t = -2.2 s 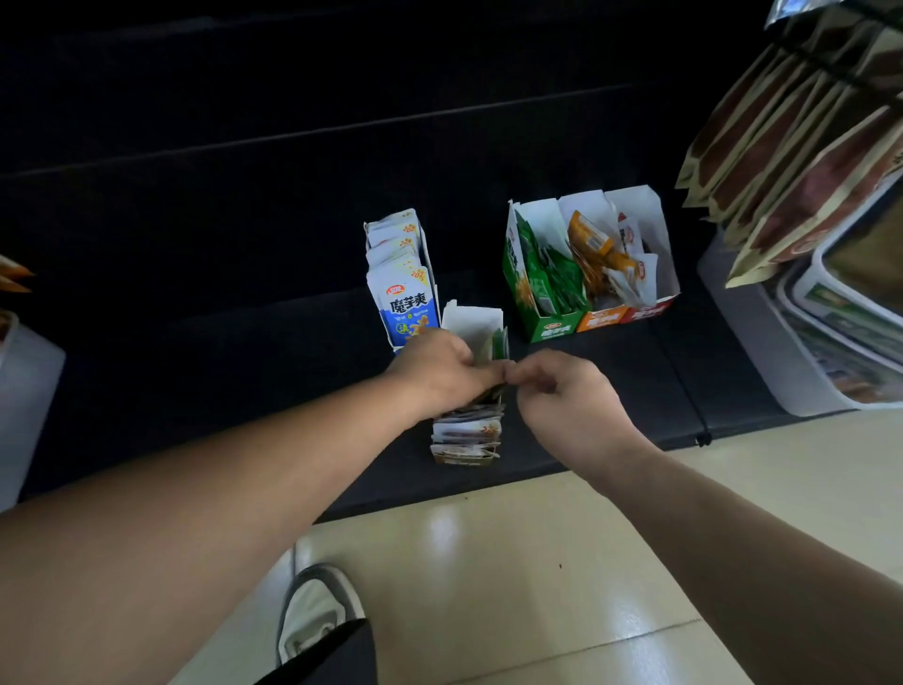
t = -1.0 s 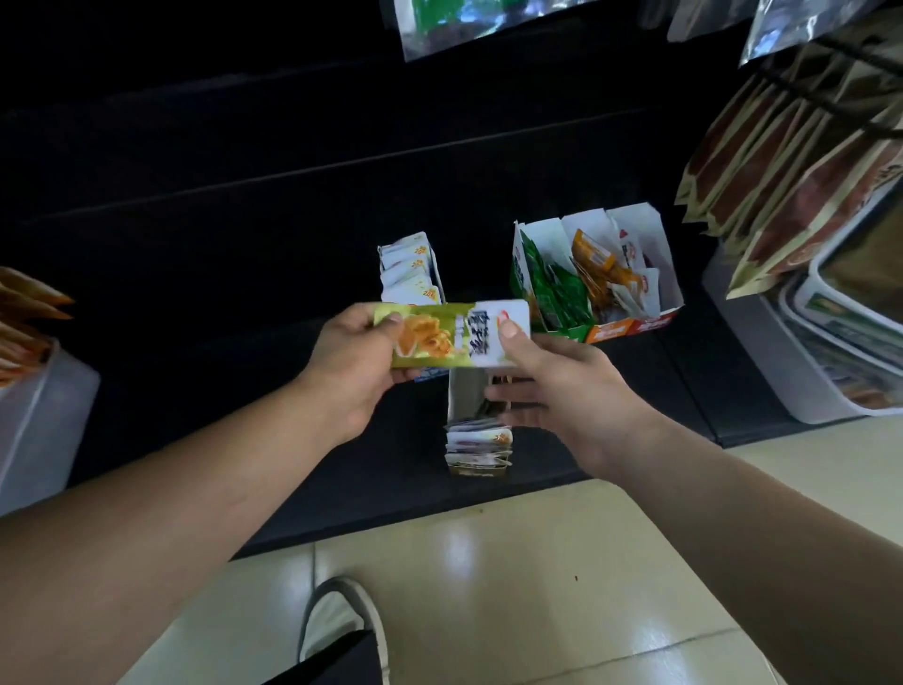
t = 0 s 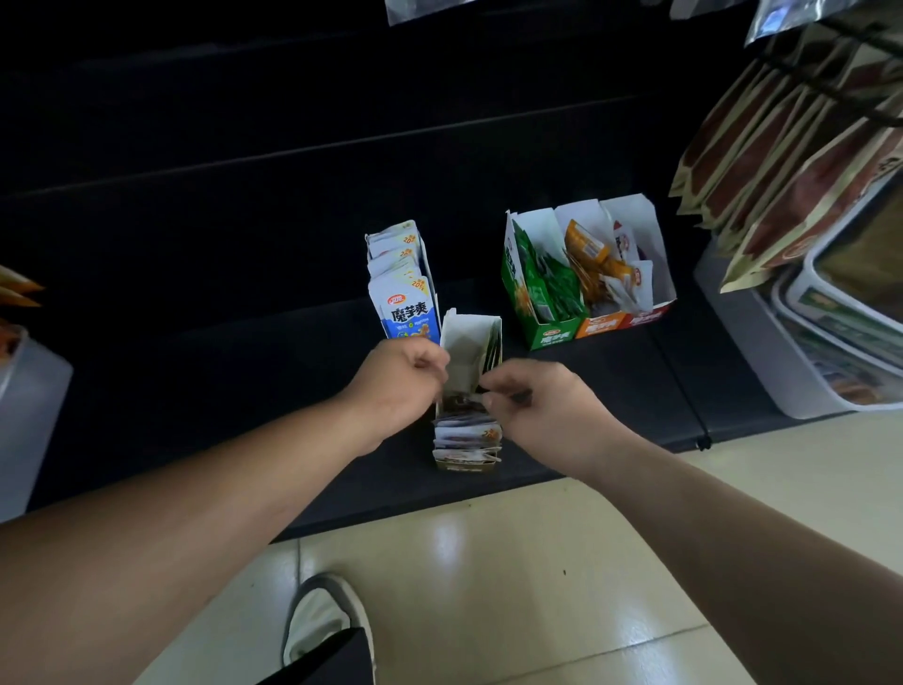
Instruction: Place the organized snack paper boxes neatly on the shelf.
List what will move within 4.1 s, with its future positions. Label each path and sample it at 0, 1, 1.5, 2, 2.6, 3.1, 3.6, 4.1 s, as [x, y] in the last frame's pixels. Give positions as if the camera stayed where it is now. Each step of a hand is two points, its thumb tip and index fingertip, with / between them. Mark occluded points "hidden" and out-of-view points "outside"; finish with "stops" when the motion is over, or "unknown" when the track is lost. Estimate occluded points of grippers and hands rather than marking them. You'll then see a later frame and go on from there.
yellow snack packet: hidden [438, 311] [489, 328] [466, 403] hidden hidden hidden hidden
green snack packet: hidden hidden hidden hidden hidden [449, 324] [484, 313] [500, 349]
left hand: [434, 367]/[450, 371] [397, 276]/[397, 276] [432, 366]/[434, 363] [407, 383]/[436, 374] [507, 346]/[475, 381] [460, 316]/[449, 334] [443, 324]/[439, 311] [449, 353]/[443, 347]
right hand: [490, 397]/[478, 388] [513, 339]/[528, 343] [513, 320]/[513, 334] [483, 398]/[478, 404] [522, 392]/[507, 390] [519, 382]/[508, 392] [516, 325]/[504, 324] [518, 352]/[520, 341]

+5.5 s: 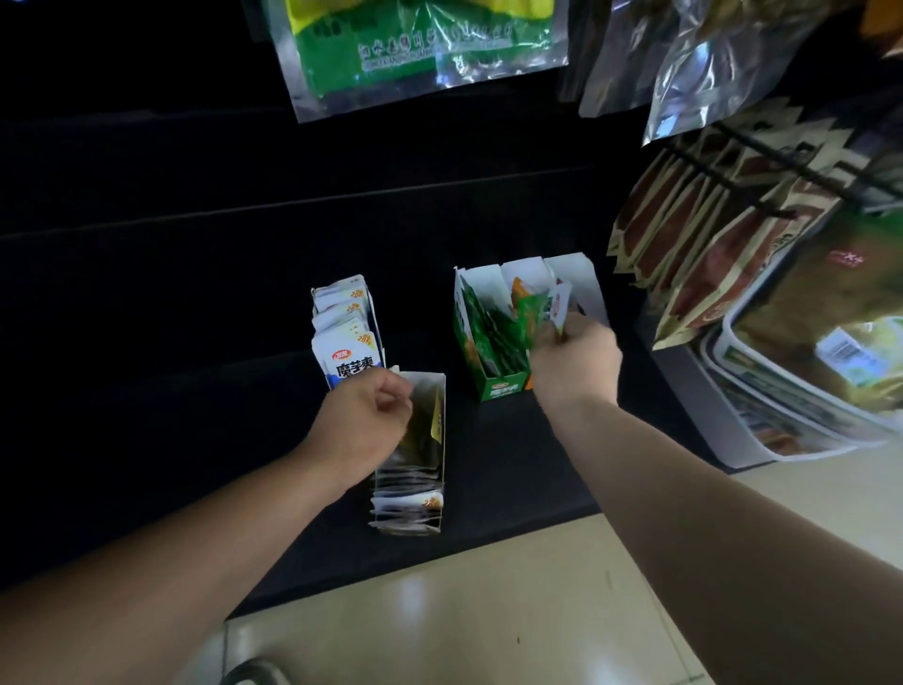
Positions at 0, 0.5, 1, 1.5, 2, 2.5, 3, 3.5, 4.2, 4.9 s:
olive-brown snack box: [412, 456] [412, 456] [412, 456] [412, 456] [412, 456] [412, 456] [412, 456] [412, 456] [412, 456] [431, 426]
green snack packet: [542, 315] [493, 317] stops
yellow snack packet: hidden [396, 406] [387, 399] [406, 379] [406, 443] hidden hidden hidden hidden hidden
yellow snack packet: hidden hidden hidden hidden hidden hidden [410, 398] [394, 360] [408, 449] hidden
left hand: [407, 400]/[415, 394] [398, 416]/[372, 415] [359, 373]/[354, 367] [402, 360]/[399, 373] [368, 417]/[396, 403] [454, 413]/[421, 432] [399, 377]/[400, 399] [336, 335]/[346, 336] [375, 440]/[390, 428] [439, 490]/[426, 423]
right hand: [555, 328]/[545, 347] [457, 403]/[448, 404] [459, 433]/[429, 380] [408, 388]/[405, 368] [423, 434]/[421, 454] [479, 439]/[455, 418] [484, 445]/[465, 421] [431, 393]/[444, 398] [424, 425]/[417, 427] [458, 410]/[435, 420]

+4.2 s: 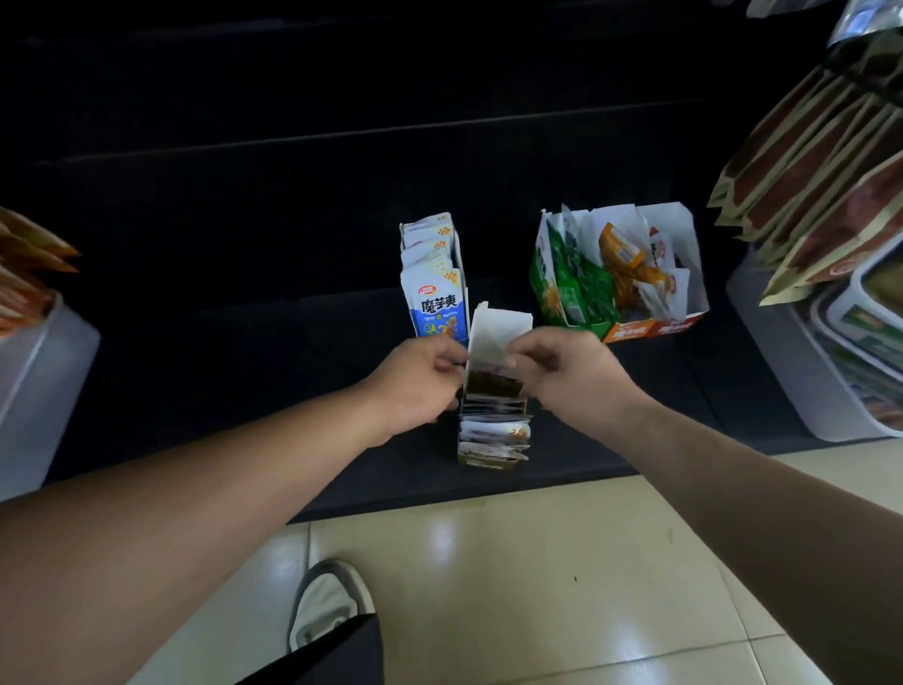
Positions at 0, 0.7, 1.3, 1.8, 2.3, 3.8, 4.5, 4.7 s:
olive-brown snack box: [495, 393] [513, 365] [495, 319] [493, 314] [490, 306] [486, 291] stops
green snack box: [573, 277] [573, 277] [573, 277] [573, 277] [573, 277] [557, 377] [545, 432] [555, 428]
left hand: [463, 370]/[478, 361] [518, 426]/[508, 362] [488, 340]/[468, 326] [491, 356]/[493, 311] [471, 352]/[479, 308] [537, 464]/[553, 415] [505, 518]/[501, 489] [513, 481]/[513, 434]
right hand: [512, 360]/[505, 361] [544, 350]/[517, 360] [542, 322]/[529, 330] [511, 356]/[508, 322] [526, 320]/[511, 323] [580, 383]/[574, 407] [567, 419]/[578, 427] [574, 402]/[594, 423]

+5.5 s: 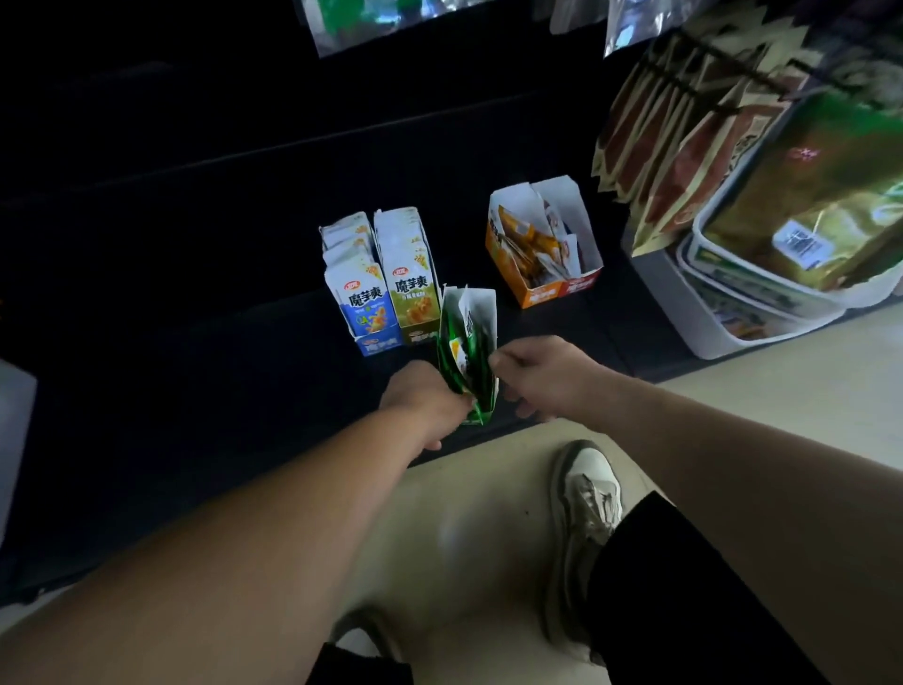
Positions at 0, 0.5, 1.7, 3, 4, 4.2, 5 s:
green snack packet: [473, 339] [473, 339] [473, 339] [466, 305] [470, 334] [463, 365] [466, 372]
left hand: [472, 398]/[457, 409] [444, 336]/[437, 356] [468, 352]/[460, 333] [438, 263]/[433, 267] [457, 319]/[456, 310] [446, 352]/[455, 344] [445, 355]/[443, 363]
right hand: [494, 357]/[494, 381] [468, 386]/[486, 362] [489, 342]/[497, 351] [496, 349]/[505, 345] [486, 338]/[476, 324] [480, 341]/[477, 338] [484, 354]/[484, 348]

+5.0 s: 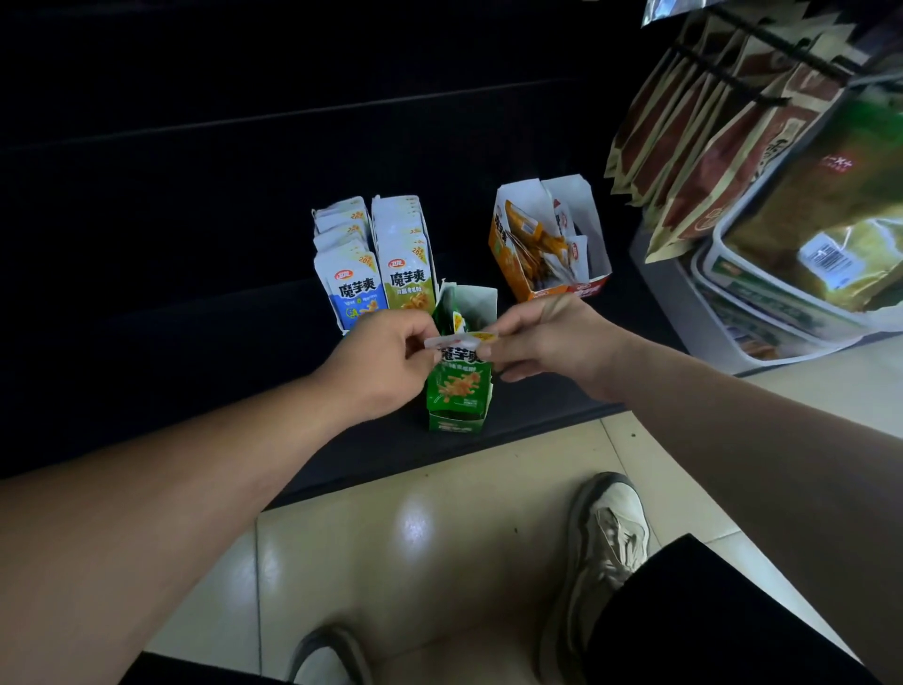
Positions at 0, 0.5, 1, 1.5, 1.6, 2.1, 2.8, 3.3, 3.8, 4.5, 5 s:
green snack packet: [460, 374] [461, 386] [471, 378] [474, 373] [474, 386] [469, 399] [466, 409] stops
green snack packet: hidden hidden hidden hidden hidden hidden hidden [440, 332] [456, 296] [477, 358] [471, 361]
left hand: [438, 355]/[436, 364] [445, 373]/[436, 380] [455, 362]/[449, 372] [454, 357]/[454, 363] [453, 379]/[451, 383] [468, 387]/[471, 391] [461, 362]/[435, 368] [417, 305]/[408, 332] [399, 283]/[404, 288] [445, 398]/[449, 406] [444, 397]/[455, 394]
right hand: [482, 356]/[483, 350] [490, 386]/[492, 379] [498, 365]/[499, 359] [503, 364]/[511, 355] [506, 389]/[505, 381] [489, 396]/[496, 402] [466, 384]/[453, 351] [466, 390]/[476, 364] [479, 333]/[479, 328] [483, 340]/[477, 344] [479, 342]/[477, 342]

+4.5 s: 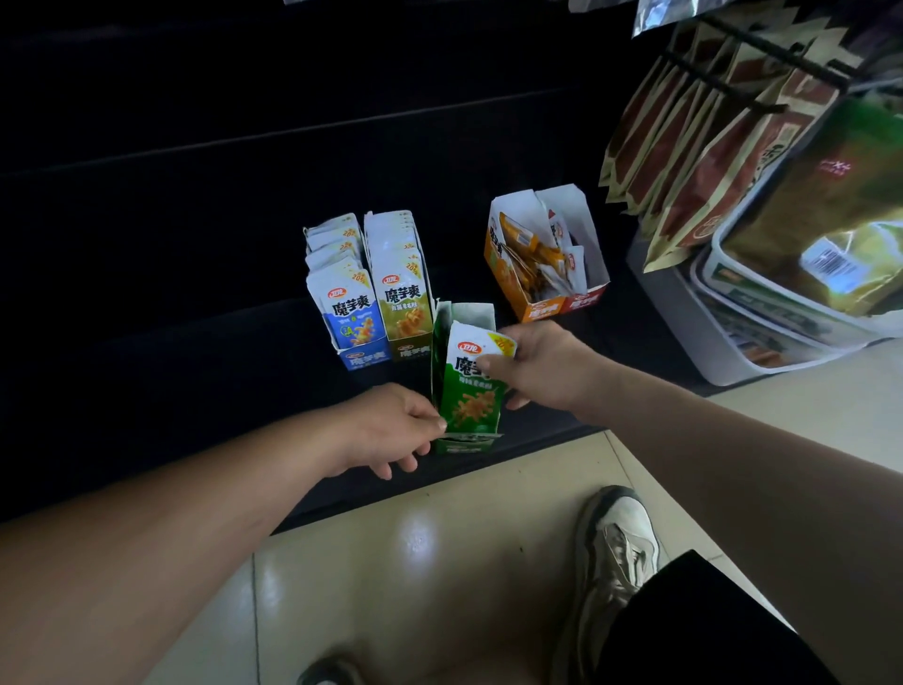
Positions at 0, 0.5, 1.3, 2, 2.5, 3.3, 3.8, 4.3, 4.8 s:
green snack packet: [476, 379] [469, 381] [452, 397] [466, 413] [466, 413] [466, 413] [466, 413] hidden hidden
green snack packet: [460, 353] [460, 353] [460, 353] [468, 341] [467, 314] [463, 379] [473, 393] [468, 426] [457, 410]
left hand: [444, 419]/[448, 426] [442, 418]/[454, 415] [430, 385]/[432, 400] [480, 345]/[448, 357] [434, 290]/[427, 321] [444, 368]/[456, 374] [467, 383]/[423, 414] [461, 413]/[467, 429] [451, 359]/[432, 383]
right hand: [481, 359]/[475, 362] [477, 360]/[475, 359] [457, 398]/[456, 408] [499, 371]/[492, 386] [519, 348]/[510, 345] [482, 393]/[475, 379] [482, 405]/[484, 414] [474, 416]/[466, 424] [474, 405]/[479, 430]

